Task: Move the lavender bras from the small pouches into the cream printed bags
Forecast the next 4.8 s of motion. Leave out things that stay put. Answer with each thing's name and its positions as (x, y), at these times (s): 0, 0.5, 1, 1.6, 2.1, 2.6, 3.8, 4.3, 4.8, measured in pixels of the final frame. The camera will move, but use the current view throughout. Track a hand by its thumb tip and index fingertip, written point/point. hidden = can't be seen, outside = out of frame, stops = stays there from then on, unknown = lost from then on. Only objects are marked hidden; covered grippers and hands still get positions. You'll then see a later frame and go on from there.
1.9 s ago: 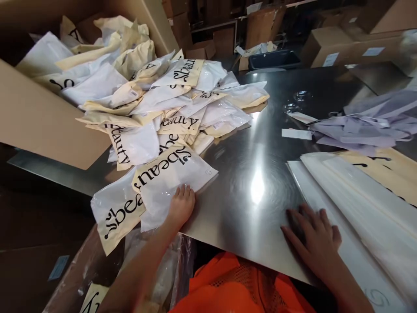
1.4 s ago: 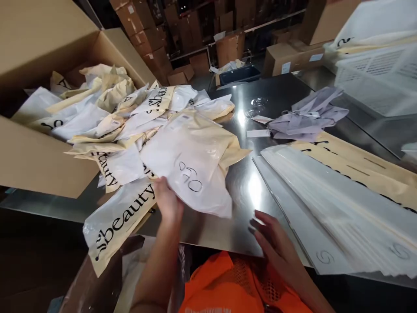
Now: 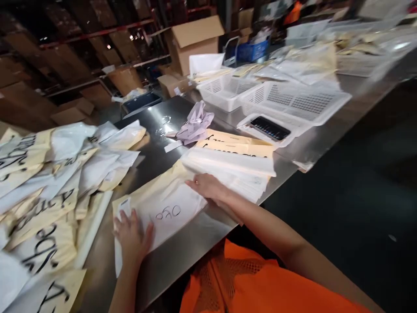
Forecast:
small pouch with handwritten number: (160, 213) (159, 209) (159, 211) (163, 203) (183, 198) (177, 200) (163, 212) (124, 246) (72, 307)
left hand: (151, 220)/(136, 210) (193, 222)/(199, 226) (185, 220)/(197, 235) (194, 216)/(208, 230) (129, 262)/(130, 278) (175, 233)/(177, 236) (120, 210)/(120, 218) (29, 268)/(23, 290) outside
right hand: (186, 181)/(194, 184) (189, 193)/(195, 199) (184, 188)/(191, 203) (195, 216)/(212, 229) (223, 181)/(229, 193) (203, 190)/(216, 179) unknown

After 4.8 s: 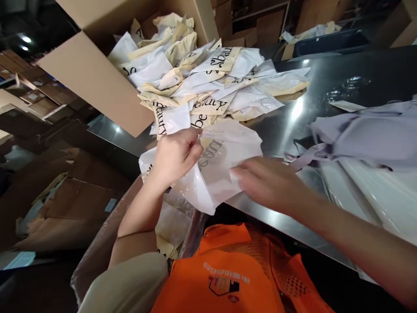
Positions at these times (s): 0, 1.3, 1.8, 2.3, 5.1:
small pouch with handwritten number: (215, 163) (138, 245) (120, 268) (120, 268) hidden
lavender bra: (365, 139) (365, 139) (365, 139) (365, 139) (293, 92)
clear plastic bra insert: hidden (189, 168) (163, 182) (157, 204) hidden
left hand: (195, 142)/(200, 142) (89, 249)/(86, 263) (141, 227)/(149, 214) (151, 224)/(151, 222) (220, 124)/(228, 100)
right hand: (230, 174)/(223, 172) (181, 201)/(178, 172) (155, 214)/(157, 185) (154, 194)/(164, 177) outside

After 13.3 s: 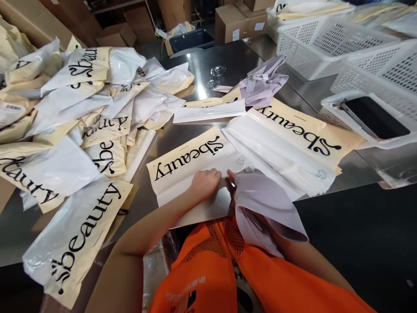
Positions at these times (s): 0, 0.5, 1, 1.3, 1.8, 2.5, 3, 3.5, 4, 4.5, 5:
lavender bra: hidden hidden (251, 188) (232, 202) (224, 204) (217, 165) (215, 171) (225, 188) (208, 186) (205, 201) (207, 179)
cream printed sbeauty bag: (192, 170) (213, 166) (191, 173) (177, 168) (197, 164) (212, 145) (210, 145) (208, 145) (206, 147) (198, 155) (197, 151)
left hand: (215, 178)/(214, 180) (194, 194)/(203, 185) (188, 202)/(196, 193) (188, 199)/(193, 178) (190, 208)/(208, 183) (183, 185)/(198, 154) (187, 185)/(198, 164) (187, 174)/(189, 169) (181, 179)/(170, 171) (193, 175)/(191, 172) (190, 173)/(194, 157)

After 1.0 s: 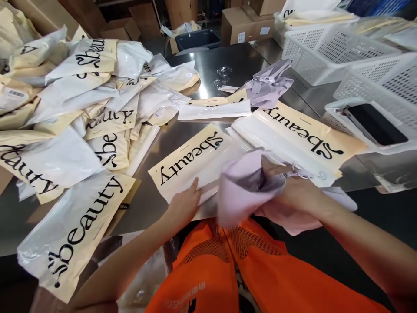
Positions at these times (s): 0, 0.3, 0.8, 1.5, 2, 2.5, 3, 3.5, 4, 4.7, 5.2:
lavender bra: (257, 187) (238, 199) (229, 202) (224, 163) (224, 168) (234, 184) (218, 181) (213, 197) (213, 176) (222, 171) (216, 169)
cream printed sbeauty bag: (195, 170) (182, 164) (203, 161) (220, 142) (217, 143) (215, 143) (213, 144) (205, 151) (204, 148) (201, 148) (204, 150)
left hand: (192, 198)/(200, 190) (193, 196)/(197, 174) (194, 204)/(214, 180) (189, 180)/(206, 150) (193, 181)/(205, 161) (193, 170)/(195, 165) (187, 175)/(175, 166) (200, 171)/(197, 168) (196, 169)/(200, 153) (201, 171)/(207, 150) (190, 174)/(194, 158)
right hand: (254, 201)/(257, 176) (237, 197)/(230, 189) (213, 173)/(211, 173) (214, 192)/(204, 190) (229, 166)/(225, 175) (217, 197)/(237, 189) (216, 191)/(224, 186) (214, 220)/(211, 224) (211, 162)/(211, 161) (228, 155)/(223, 149) unknown

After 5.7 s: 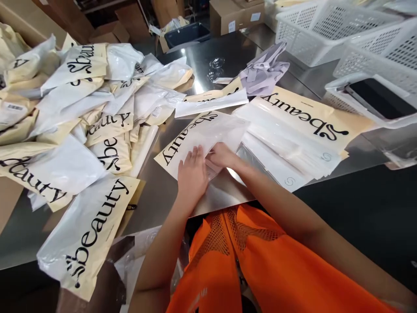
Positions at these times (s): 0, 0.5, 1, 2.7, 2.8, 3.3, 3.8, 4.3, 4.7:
lavender bra: (212, 161) (210, 170) (198, 172) hidden hidden hidden hidden hidden hidden
cream printed sbeauty bag: (202, 142) (205, 146) (198, 152) (202, 171) (201, 172) (186, 174) (178, 178) (176, 180) (172, 179)
left hand: (203, 161)/(202, 146) (194, 179)/(189, 171) (170, 189)/(171, 195) (174, 195)/(183, 204) (164, 200)/(173, 207) (166, 203)/(172, 218) (170, 203)/(174, 208) stops
right hand: (210, 151)/(206, 148) (225, 160)/(224, 161) (224, 171)/(229, 188) (250, 186)/(272, 197) (251, 188)/(274, 198) (147, 216)/(155, 207) (158, 196)/(162, 200) (164, 199)/(166, 201) (153, 194)/(152, 197)

